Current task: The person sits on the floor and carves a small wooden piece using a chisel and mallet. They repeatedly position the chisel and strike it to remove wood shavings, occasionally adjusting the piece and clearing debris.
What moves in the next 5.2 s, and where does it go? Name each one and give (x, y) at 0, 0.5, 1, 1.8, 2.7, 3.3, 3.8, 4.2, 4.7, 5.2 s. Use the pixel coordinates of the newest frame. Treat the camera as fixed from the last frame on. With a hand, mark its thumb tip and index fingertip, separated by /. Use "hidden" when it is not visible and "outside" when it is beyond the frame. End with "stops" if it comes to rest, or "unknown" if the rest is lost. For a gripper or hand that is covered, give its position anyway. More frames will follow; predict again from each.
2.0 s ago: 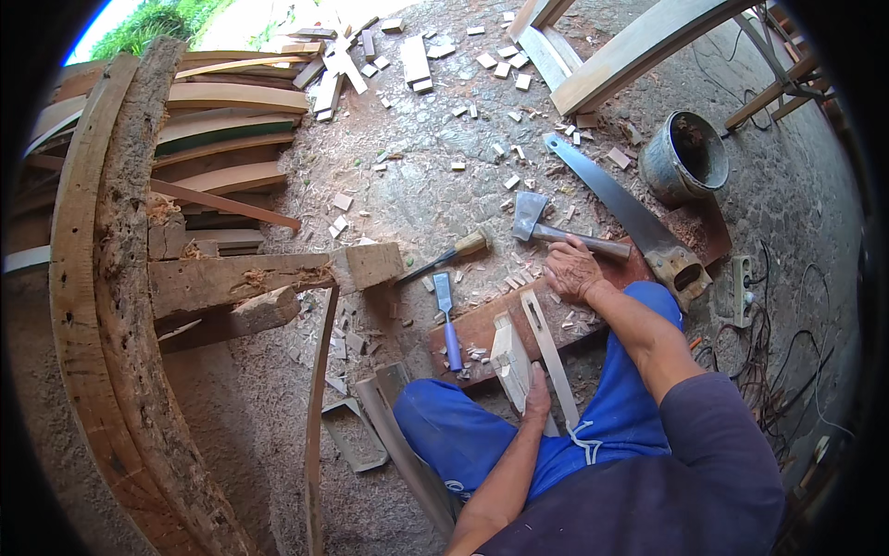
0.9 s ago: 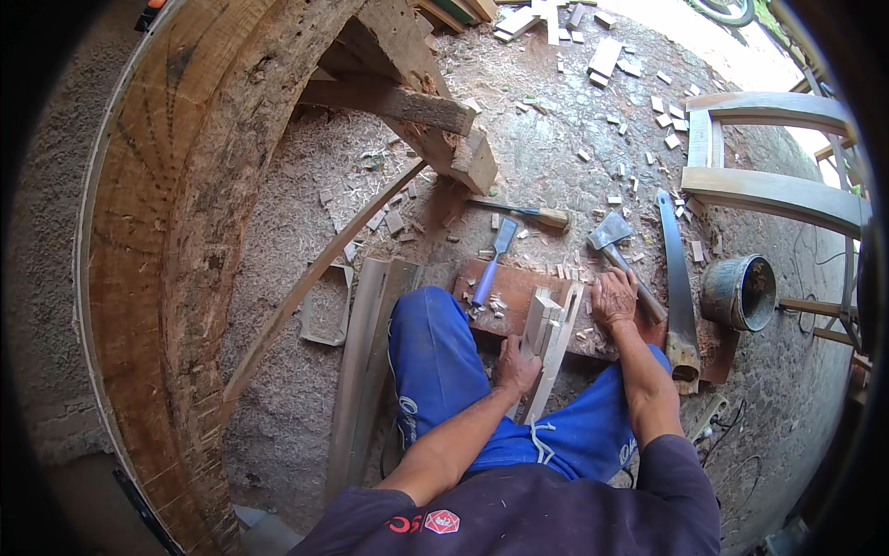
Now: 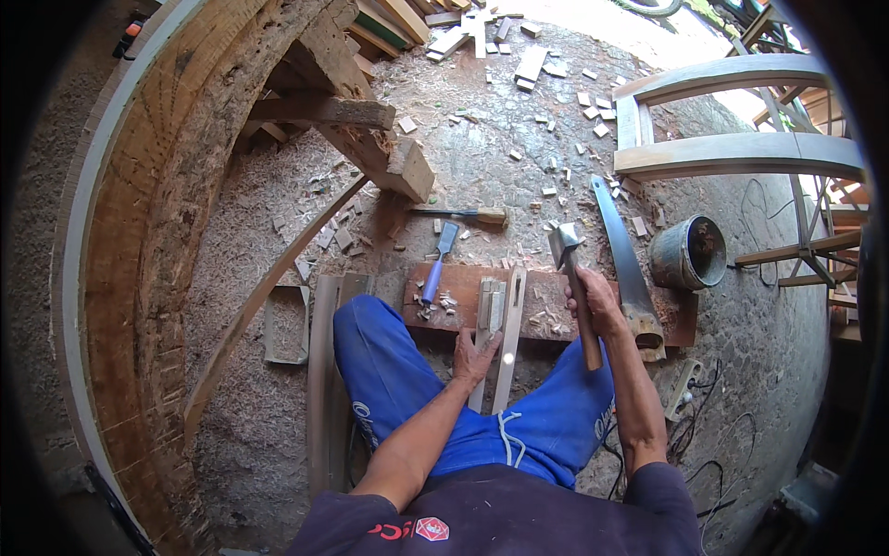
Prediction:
hatchet with wooden handle: (574, 279) (574, 357) (534, 376) (525, 355) (528, 344) (516, 346) (519, 350) (516, 350) (518, 350) (524, 350)
blue-handled chisel: (438, 263) (438, 263) (438, 263) (438, 263) (438, 263) (438, 263) (438, 263) (438, 263) (438, 263) (461, 268)
pale wooden piece with tenon end: (489, 317) (500, 308) (488, 315) (495, 325) (497, 318) (489, 265) (386, 297) (347, 279) (385, 288) (374, 298)
left hand: (496, 333)/(477, 332) (484, 246)/(511, 285) (479, 246)/(498, 295) (482, 237)/(495, 292) (464, 286)/(486, 295) (491, 192)/(503, 189) (393, 280)/(402, 285) (311, 252)/(315, 246) (403, 271)/(415, 258) (461, 266)/(457, 260)
right hand: (579, 264)/(570, 277) (553, 373)/(557, 350) (529, 376)/(519, 361) (518, 369)/(525, 357) (508, 348)/(520, 341) (503, 349)/(522, 339) (513, 349)/(531, 341) stops

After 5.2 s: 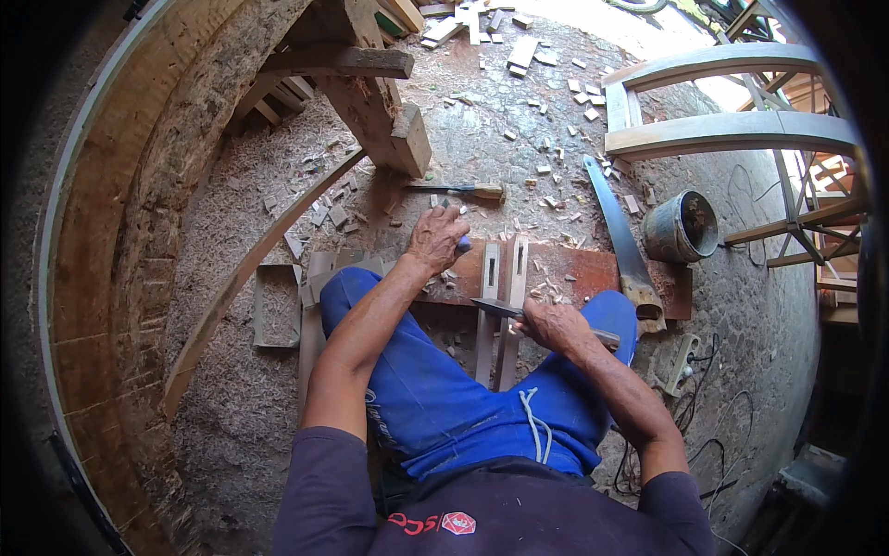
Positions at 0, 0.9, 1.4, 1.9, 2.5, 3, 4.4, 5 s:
hatchet with wooden handle: (531, 317) (588, 334) (588, 330) (579, 287) (515, 219) (570, 236) (537, 205) (520, 208)
blue-handled chisel: (460, 240) (466, 239) (466, 234) (480, 223) (483, 221) (486, 220) (495, 216) (496, 221)
left hand: (460, 237)/(456, 232) (473, 198)/(468, 232) (479, 198)/(471, 229) (498, 199)/(489, 228) (502, 218)/(496, 204) (509, 215)/(495, 237) (518, 205)/(511, 216) (523, 222)/(518, 228)
right hand: (514, 324)/(533, 313) (573, 333)/(575, 324) (575, 329)/(575, 319) (570, 297)/(575, 272) (539, 246)/(537, 228) (572, 267)/(577, 240) (556, 238)/(553, 211) (548, 231)/(548, 211)

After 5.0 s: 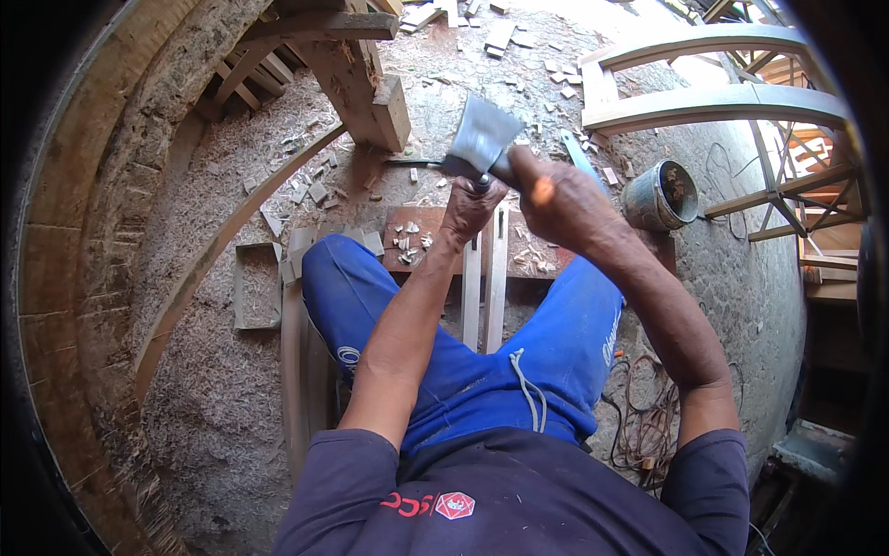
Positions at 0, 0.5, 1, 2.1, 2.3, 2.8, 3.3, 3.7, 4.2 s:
hatchet with wooden handle: (506, 161) (569, 220) (560, 225) (546, 214) (577, 228) (555, 234) (542, 222) (566, 234) (514, 203)
blue-handled chisel: (481, 186) (467, 183) (473, 197) (467, 183) (464, 200) (471, 201) (489, 245) (474, 195) hidden
left hand: (507, 185)/(503, 190) (494, 167)/(484, 194) (499, 181)/(486, 206) (485, 163)/(486, 183) (490, 181)/(478, 205) (493, 184)/(484, 204) (510, 223)/(498, 236) (499, 180)/(484, 202) (499, 209)/(495, 203)
right hand: (533, 183)/(533, 164) (551, 230)/(558, 205) (545, 238)/(549, 213) (543, 237)/(548, 213) (560, 244)/(567, 217) (541, 249)/(543, 220) (546, 239)/(548, 219) (553, 249)/(557, 221) (536, 227)/(531, 208)

